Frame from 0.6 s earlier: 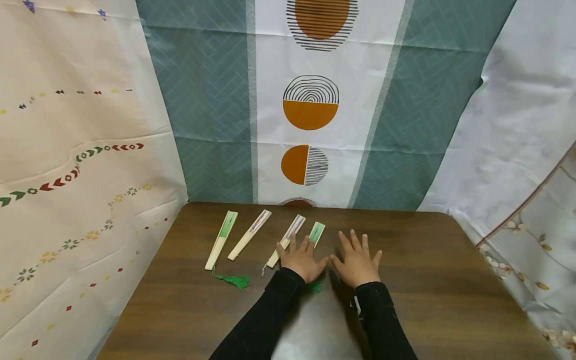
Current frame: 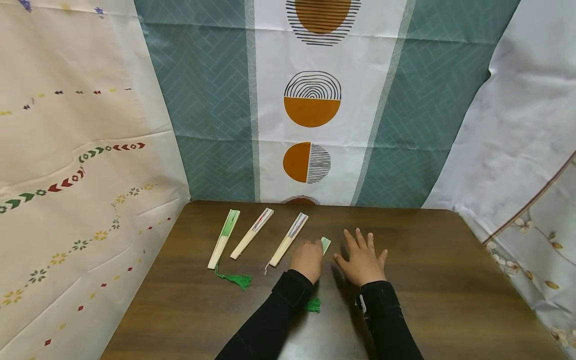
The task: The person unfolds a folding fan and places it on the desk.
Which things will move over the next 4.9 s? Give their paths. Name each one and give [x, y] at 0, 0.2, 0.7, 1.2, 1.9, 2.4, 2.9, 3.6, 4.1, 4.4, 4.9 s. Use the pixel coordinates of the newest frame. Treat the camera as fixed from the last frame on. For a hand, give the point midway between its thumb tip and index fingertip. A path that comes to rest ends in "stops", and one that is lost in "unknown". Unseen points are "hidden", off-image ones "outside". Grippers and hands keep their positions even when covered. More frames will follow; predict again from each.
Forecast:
pale green folding fan with green tassel: [320, 251] [321, 258] [326, 262] [326, 247] [326, 240] [327, 233] [327, 227] [328, 219] [329, 213] [329, 211] [329, 206]
left hand: [316, 257] [316, 264] [325, 254] [319, 242] [313, 237] [305, 233] [302, 231] [298, 224] [295, 222] [293, 220] [291, 218]
right hand: [338, 245] [337, 245] [336, 230] [324, 242] [332, 242] [338, 237] [341, 236] [347, 233] [350, 231] [351, 230] [353, 228]

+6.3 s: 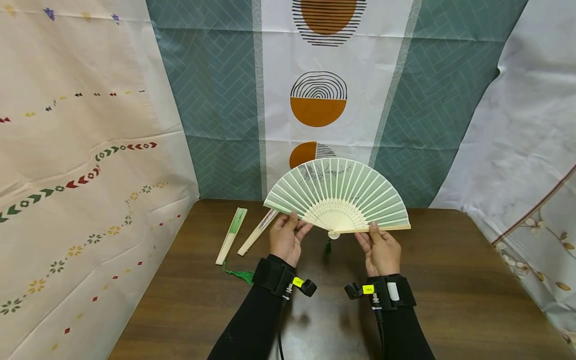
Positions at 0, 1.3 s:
pale green folding fan with green tassel: [337, 196] [382, 200]
left hand: [293, 214] [337, 214]
right hand: [368, 222] [416, 234]

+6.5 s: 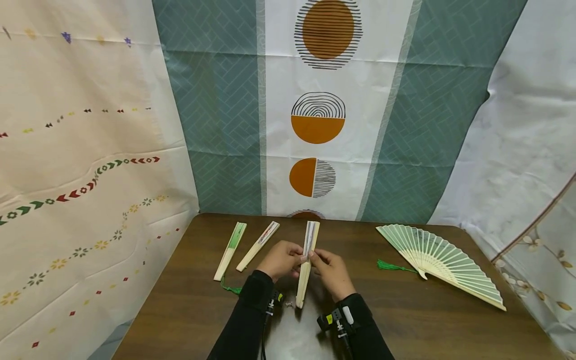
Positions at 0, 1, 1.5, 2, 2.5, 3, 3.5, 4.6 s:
white folding fan with pink and purple pattern: [307, 262] [312, 254] [315, 246] [318, 239] [318, 227] [317, 219] [318, 213] [384, 268]
left hand: [305, 260] [304, 253] [300, 248] [298, 243] [290, 236] [286, 231] [283, 230] [338, 262]
right hand: [305, 253] [315, 254] [324, 250] [332, 248] [340, 244] [343, 243] [348, 243] [421, 300]

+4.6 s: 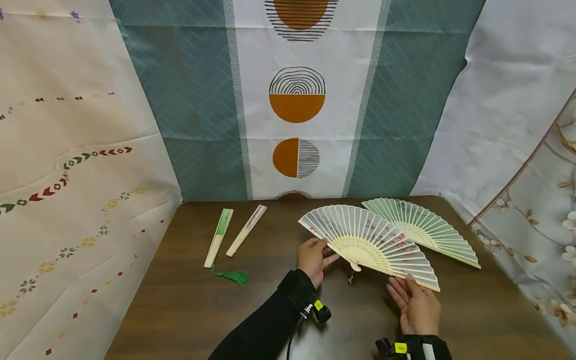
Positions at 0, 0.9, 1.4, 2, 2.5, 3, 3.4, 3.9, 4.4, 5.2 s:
white folding fan with pink and purple pattern: [369, 243] [393, 267] [396, 272] stops
white folding fan with red blossoms: [247, 230] [247, 230] [247, 230] [247, 230] [250, 227] [269, 250] [273, 254] [293, 246] [297, 243] [301, 226]
left hand: [325, 241] [344, 255] [343, 257] [294, 228] [253, 235] [262, 251] [270, 252] [293, 235] [294, 233] [282, 226]
right hand: [404, 270] [428, 303] [427, 311] [379, 302] [288, 250] [279, 250] [283, 246] [292, 228] [297, 230] [317, 222]

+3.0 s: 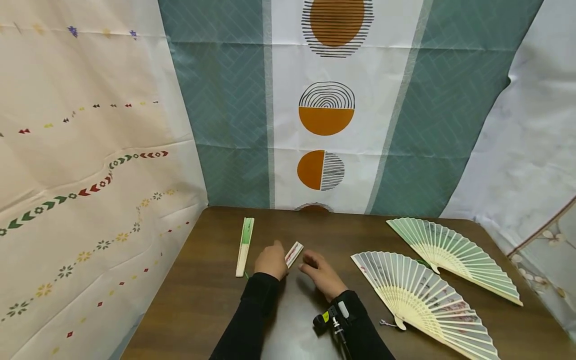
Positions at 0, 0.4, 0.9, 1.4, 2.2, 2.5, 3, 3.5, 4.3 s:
white folding fan with red blossoms: [288, 260] [292, 264] [314, 259] [317, 257] [322, 240] [322, 234] [322, 224] [321, 213] [323, 197]
left hand: [280, 259] [289, 261] [313, 247] [314, 245] [303, 237] [298, 234] [291, 226] [282, 220] [277, 214]
right hand: [298, 261] [302, 257] [312, 240] [317, 242] [338, 236] [343, 234] [350, 231] [356, 231] [368, 231]

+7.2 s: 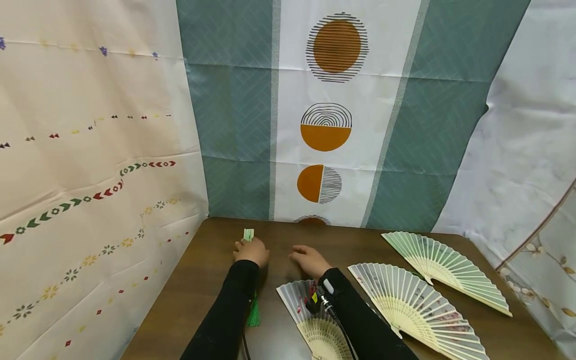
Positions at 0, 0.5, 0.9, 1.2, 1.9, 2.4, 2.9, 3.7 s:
bright green folding fan with green tassel: [248, 241] [253, 244] [259, 253] [264, 257] [301, 254] [307, 254] [309, 247] [311, 234]
left hand: [258, 245] [251, 254] [251, 260] [259, 259] [299, 249] [304, 249] [300, 244] [291, 236]
right hand: [290, 253] [280, 259] [278, 261] [278, 256] [299, 242] [305, 245] [313, 243] [326, 241]

